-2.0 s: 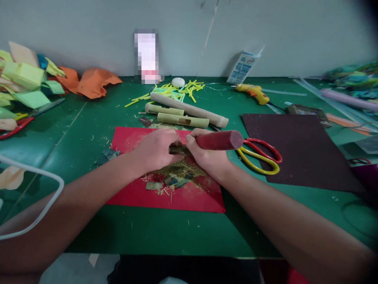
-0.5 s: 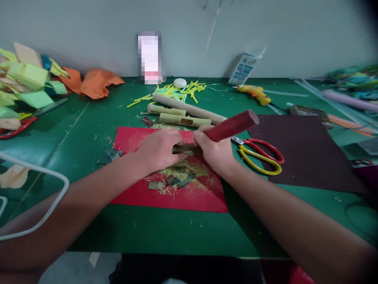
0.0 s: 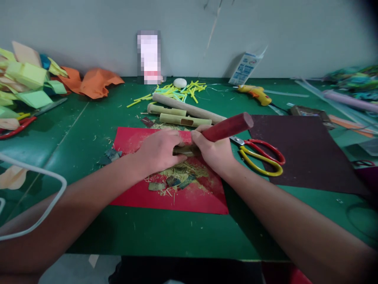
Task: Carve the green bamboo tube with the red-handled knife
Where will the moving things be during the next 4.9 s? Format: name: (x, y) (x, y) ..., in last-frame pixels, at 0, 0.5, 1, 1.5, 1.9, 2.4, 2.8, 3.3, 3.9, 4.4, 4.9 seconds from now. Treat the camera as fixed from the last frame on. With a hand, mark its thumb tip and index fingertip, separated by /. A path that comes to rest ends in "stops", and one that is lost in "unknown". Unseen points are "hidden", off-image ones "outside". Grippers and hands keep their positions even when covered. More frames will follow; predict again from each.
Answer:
red-handled carving knife: (220, 132) (221, 132) (222, 131) (224, 132) (223, 133) (219, 133) (221, 129) (223, 128) (213, 135) (232, 131) (167, 141)
green bamboo tube: (182, 150) (183, 151) (183, 151) (182, 149) (184, 149) (184, 148) (183, 149) (184, 149) (184, 145) (183, 144) (192, 147)
left hand: (184, 156)/(180, 151) (184, 157)/(182, 150) (184, 157)/(181, 151) (185, 154)/(179, 151) (189, 152)/(181, 150) (187, 150)/(182, 148) (184, 154)/(183, 146) (184, 154)/(183, 146) (185, 149)/(181, 146) (188, 146)/(189, 135) (187, 141)/(190, 128)
right hand: (192, 133)/(198, 142) (193, 134)/(198, 144) (193, 134)/(199, 145) (194, 136)/(202, 147) (195, 134)/(201, 145) (192, 132)/(199, 142) (193, 131)/(200, 142) (195, 131)/(202, 141) (188, 133)/(194, 142) (198, 126)/(203, 138) (184, 149)/(183, 140)

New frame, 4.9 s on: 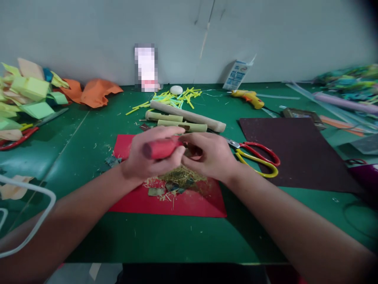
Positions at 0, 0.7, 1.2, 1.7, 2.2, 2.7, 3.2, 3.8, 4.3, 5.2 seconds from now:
red-handled carving knife: (164, 148) (158, 139) (161, 151) (161, 153) (160, 157) (153, 158) (148, 160) (157, 153) (159, 154) (149, 159)
green bamboo tube: (189, 151) (176, 159) (178, 162) (179, 162) (184, 160) (181, 160) stops
left hand: (183, 147)/(185, 134) (175, 138)/(176, 139) (176, 153)/(181, 152) (178, 156)/(182, 153) (182, 157)/(185, 155) (177, 159)/(176, 162) (174, 160)/(171, 165) (181, 153)/(182, 153) (180, 155)/(183, 155) (173, 159)/(170, 164)
right hand: (181, 155)/(180, 146) (188, 162)/(183, 151) (190, 163)/(182, 155) (187, 165)/(182, 155) (183, 167)/(181, 156) stops

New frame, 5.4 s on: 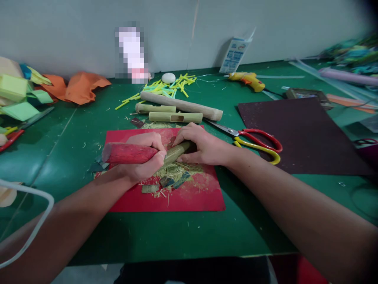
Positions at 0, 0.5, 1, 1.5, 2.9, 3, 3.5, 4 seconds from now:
red-handled carving knife: (135, 154) (145, 151) (145, 150) (136, 153) (140, 135) (136, 133) (139, 135) (134, 133)
left hand: (163, 153)/(160, 160) (171, 146)/(173, 149) (172, 147)/(171, 152) (166, 152)/(162, 159) (164, 139)/(162, 146) (162, 138)/(160, 144) (163, 144)/(162, 148) (161, 142)/(160, 148)

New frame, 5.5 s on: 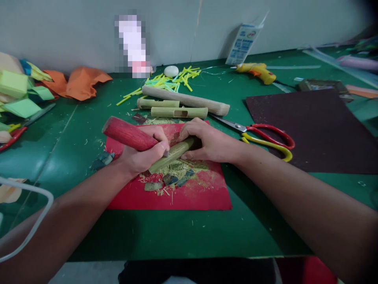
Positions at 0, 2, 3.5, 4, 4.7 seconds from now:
red-handled carving knife: (137, 139) (130, 173) (129, 159) (138, 166) (140, 166)
left hand: (168, 143)/(166, 154) (152, 170)/(161, 160) (134, 162)/(131, 153) (147, 169)/(154, 156) (146, 169)/(154, 158)

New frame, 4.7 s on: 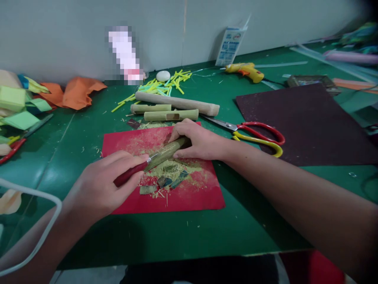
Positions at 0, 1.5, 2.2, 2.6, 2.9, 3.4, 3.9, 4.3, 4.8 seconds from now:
red-handled carving knife: (133, 170) (141, 167) (146, 161) (148, 158) (148, 160) (137, 146) (147, 144) stops
left hand: (139, 173)/(147, 161) (147, 167)/(153, 154) (155, 161)/(158, 149) (158, 158)/(162, 148) (155, 160)/(159, 148) (141, 149)/(141, 137) (148, 139)/(149, 130) (151, 137)/(152, 132) (151, 137)/(154, 134)
right hand: (174, 156)/(172, 145) (174, 155)/(173, 145) (175, 155)/(173, 145) (175, 156)/(173, 145) (175, 156)/(172, 145) (172, 155)/(167, 149) (171, 144)/(174, 148) (172, 142)/(176, 143) (172, 140)/(179, 141)

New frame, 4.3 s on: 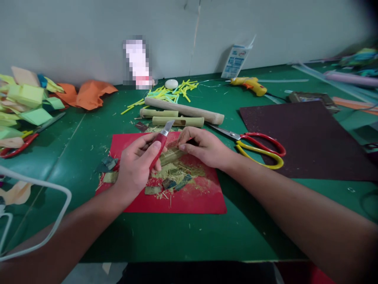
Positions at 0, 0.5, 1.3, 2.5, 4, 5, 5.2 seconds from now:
red-handled carving knife: (157, 146) (157, 146) (158, 146) (135, 112) (220, 124) (208, 132) (213, 129)
left hand: (160, 141)/(161, 136) (161, 141)/(162, 137) (162, 146)/(163, 137) (133, 109)/(133, 106) (163, 166)/(160, 166) (174, 160)/(175, 151) (173, 160)/(171, 153)
right hand: (179, 146)/(182, 148) (179, 145)/(185, 146) (186, 139)/(187, 142) (180, 162)/(177, 149) (182, 125)/(185, 137) (171, 137)/(182, 137) (175, 132)/(187, 139)

